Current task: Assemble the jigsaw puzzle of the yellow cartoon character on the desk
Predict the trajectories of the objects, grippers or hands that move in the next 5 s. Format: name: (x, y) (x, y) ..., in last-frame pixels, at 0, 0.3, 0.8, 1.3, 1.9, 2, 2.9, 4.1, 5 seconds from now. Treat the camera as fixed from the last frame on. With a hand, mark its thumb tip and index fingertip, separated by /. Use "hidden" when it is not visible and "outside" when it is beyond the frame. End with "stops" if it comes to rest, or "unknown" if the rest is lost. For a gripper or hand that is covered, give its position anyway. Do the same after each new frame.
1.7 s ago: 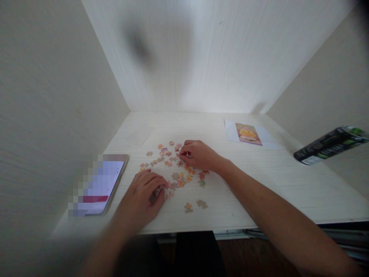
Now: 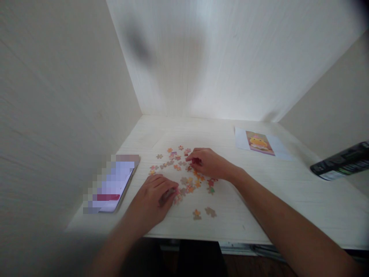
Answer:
left hand: (176, 194)/(179, 190) (173, 191)/(174, 180) (173, 192)/(173, 186) (168, 190)/(171, 187) (170, 191)/(175, 191) stops
right hand: (194, 163)/(188, 164) (189, 165)/(186, 166) (179, 185)/(179, 185) (181, 192)/(182, 183) (178, 190)/(177, 186) (178, 191)/(177, 186) (182, 190)/(178, 190) unknown

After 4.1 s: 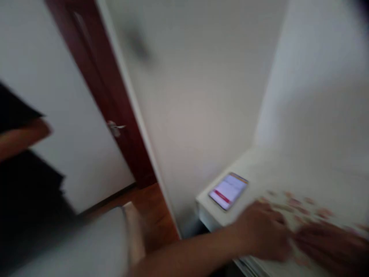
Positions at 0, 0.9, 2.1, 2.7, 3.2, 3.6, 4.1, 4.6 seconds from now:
pink jigsaw piece: (298, 233) (298, 233) (298, 233) (298, 233) (298, 233) (298, 233) (298, 233) (293, 226)

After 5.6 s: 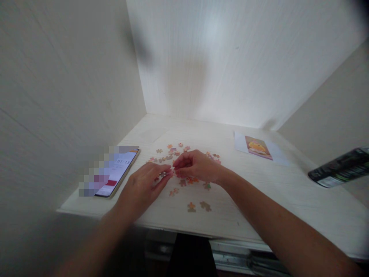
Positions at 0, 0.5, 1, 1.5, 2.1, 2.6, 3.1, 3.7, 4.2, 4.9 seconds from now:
pink patterned jigsaw piece: (174, 168) (173, 170) (173, 170) (172, 170) (172, 169) (172, 171) (174, 175) (176, 174) (176, 175) (174, 177)
left hand: (170, 179)/(170, 172) (169, 179)/(170, 171) (168, 177)/(168, 170) (168, 176)/(168, 169) (167, 176)/(167, 169) (169, 177)/(168, 172) (169, 179)/(172, 179) (166, 178)/(171, 174) (167, 177)/(172, 164) (170, 180)/(174, 179)

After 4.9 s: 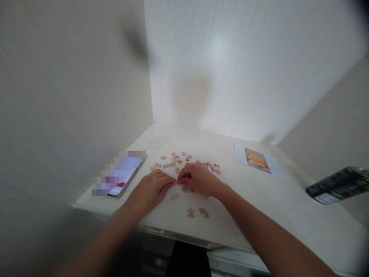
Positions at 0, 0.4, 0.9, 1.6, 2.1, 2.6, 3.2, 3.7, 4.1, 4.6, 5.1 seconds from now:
pale pink jigsaw piece: hidden hidden hidden hidden hidden (175, 160) (178, 163) (175, 169) (174, 174) (175, 175) (173, 179)
left hand: (173, 185)/(176, 184) (170, 188)/(178, 186) (170, 184)/(174, 185) (163, 177)/(168, 173) (158, 163)/(163, 162) (175, 165)/(174, 161) (181, 165)/(176, 152) (170, 171)/(172, 167) (171, 176)/(175, 175) (172, 176)/(175, 176) (170, 184)/(172, 178)
right hand: (180, 181)/(178, 183) (179, 183)/(175, 183) (178, 183)/(175, 183) (177, 182)/(176, 182) (186, 167)/(183, 164) (185, 166)/(182, 163) (181, 167)/(181, 166) (180, 173)/(179, 172) (179, 176)/(177, 176) (181, 177)/(177, 178) (179, 180)/(174, 182)

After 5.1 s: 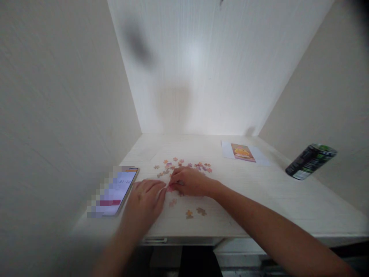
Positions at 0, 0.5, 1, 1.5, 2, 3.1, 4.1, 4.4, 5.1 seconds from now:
left hand: (166, 191)/(167, 185) (178, 214)/(177, 197) (178, 213)/(177, 197) (164, 228)/(165, 208) (161, 226)/(161, 208) (152, 213)/(152, 196) (180, 211)/(179, 195) stops
right hand: (174, 186)/(170, 188) (176, 186)/(172, 190) (175, 187)/(172, 191) (195, 156)/(191, 156) (193, 192)/(189, 187) (194, 185)/(191, 182) (185, 194)/(180, 196) (177, 178)/(177, 178) (173, 181)/(172, 181)

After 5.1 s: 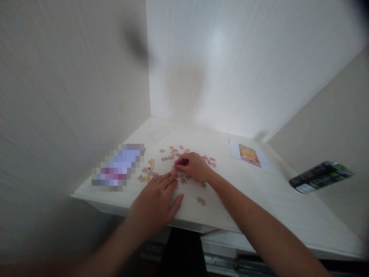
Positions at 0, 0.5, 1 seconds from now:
right hand: (177, 167)/(176, 167) (176, 169)/(175, 171) (188, 158)/(183, 157)

